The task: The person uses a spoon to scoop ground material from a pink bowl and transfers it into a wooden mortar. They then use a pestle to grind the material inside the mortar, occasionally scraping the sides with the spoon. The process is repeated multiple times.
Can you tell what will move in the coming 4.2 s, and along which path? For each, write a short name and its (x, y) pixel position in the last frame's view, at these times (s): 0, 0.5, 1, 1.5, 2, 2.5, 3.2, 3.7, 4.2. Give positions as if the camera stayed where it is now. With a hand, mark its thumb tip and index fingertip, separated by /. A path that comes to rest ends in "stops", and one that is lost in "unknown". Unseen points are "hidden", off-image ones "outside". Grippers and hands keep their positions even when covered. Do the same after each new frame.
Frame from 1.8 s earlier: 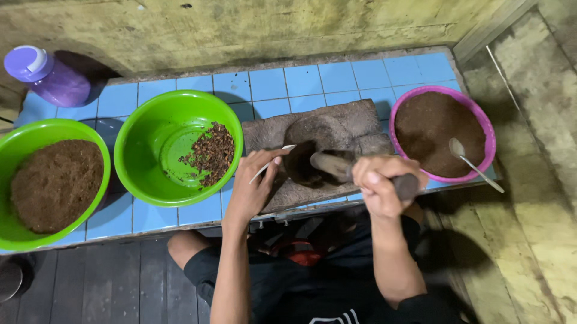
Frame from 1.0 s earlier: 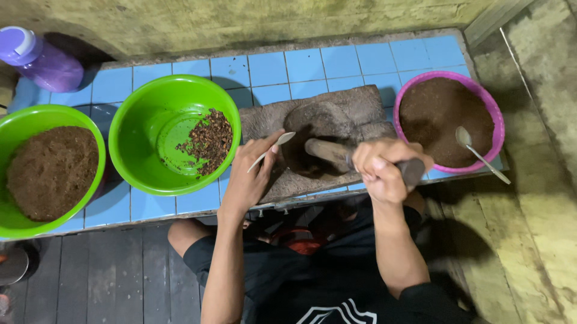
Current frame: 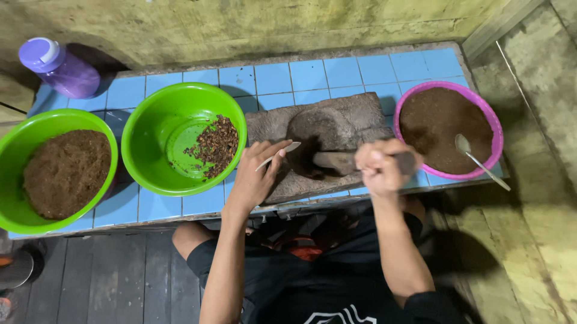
wooden pestle with dark handle: (358, 162) (397, 154) (391, 155) stops
small metal spoon: (278, 156) (281, 155) (301, 136) (306, 137) (310, 135) (314, 133) (310, 150) (311, 151) (297, 138)
left hand: (283, 152)/(294, 144) (286, 151)/(294, 141) (308, 134)/(311, 130) (312, 134)/(308, 139) (316, 132)/(310, 140) (320, 132)/(314, 135) (314, 150)/(308, 148) (314, 149)/(307, 150) (303, 137)/(304, 127)
right hand: (373, 156)/(378, 166) (472, 155)/(459, 171) (464, 162)/(451, 172) stops

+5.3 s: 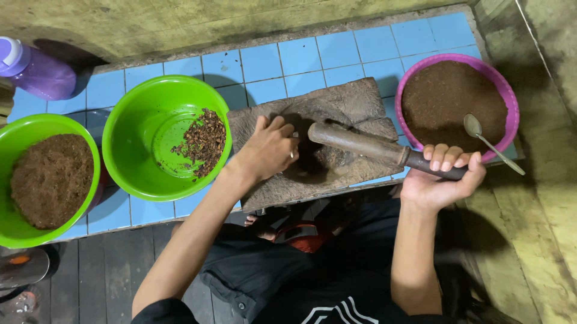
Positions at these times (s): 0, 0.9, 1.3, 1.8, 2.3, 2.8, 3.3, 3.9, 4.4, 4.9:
small metal spoon: (291, 153) (291, 143) (300, 155) (293, 161) (292, 156) (297, 154) (304, 153) (303, 157) (297, 154) (295, 144)
left hand: (297, 153)/(290, 148) (297, 147)/(286, 152) (308, 158)/(312, 159) (299, 172)/(290, 170) (300, 161)/(296, 163) (304, 157)/(308, 160) (307, 158)/(312, 159) (306, 162)/(312, 158) (295, 160)/(303, 157) (294, 147)/(290, 149)

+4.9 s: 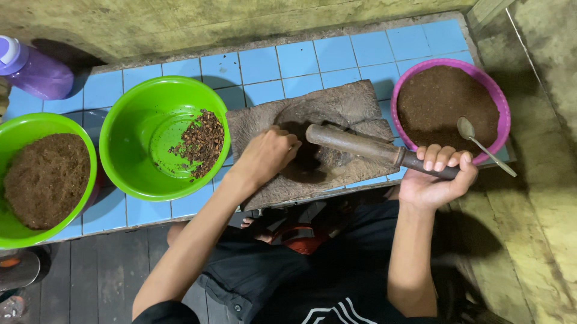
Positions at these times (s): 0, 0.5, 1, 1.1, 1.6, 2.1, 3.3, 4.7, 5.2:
wooden pestle with dark handle: (385, 154) (386, 153) (386, 154) (386, 154) (386, 155) (385, 154) (328, 162) (341, 168) (328, 168)
small metal spoon: (295, 145) (293, 135) (298, 144) (300, 144) (300, 145) (296, 147) (263, 143) (255, 144) (256, 141)
left hand: (294, 147)/(290, 150) (297, 140)/(296, 135) (301, 148)/(295, 150) (301, 148)/(301, 149) (299, 149)/(303, 147) (296, 153)/(295, 151) (271, 143)/(281, 136) (262, 143)/(275, 136) (261, 139)/(273, 139)
right hand: (465, 157)/(450, 169) (466, 158)/(451, 170) (465, 157)/(451, 170) (466, 158)/(452, 169) (465, 158)/(452, 169) (468, 156)/(452, 170) (328, 158)/(344, 176) (360, 159)/(368, 176) (331, 162)/(347, 183)

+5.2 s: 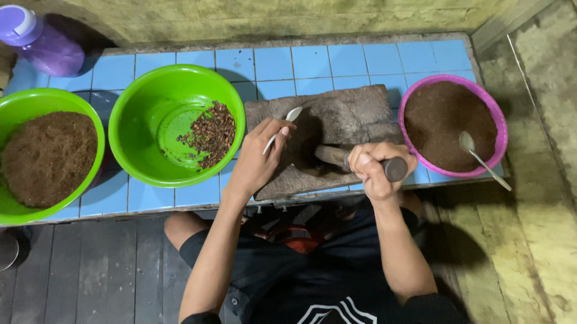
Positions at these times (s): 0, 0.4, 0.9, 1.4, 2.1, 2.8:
wooden pestle with dark handle: (352, 160) (366, 162) (357, 168) (349, 167) (350, 167) (356, 174)
left hand: (286, 128)/(296, 130) (284, 126)/(297, 131) (284, 127)/(296, 118) (287, 129)/(299, 127) (286, 129)/(297, 128) (289, 130)/(301, 123)
right hand: (356, 154)/(368, 176) (376, 164)/(381, 185) (370, 166)/(378, 185) (350, 167)/(363, 188) (356, 166)/(364, 185) (363, 186)/(372, 202)

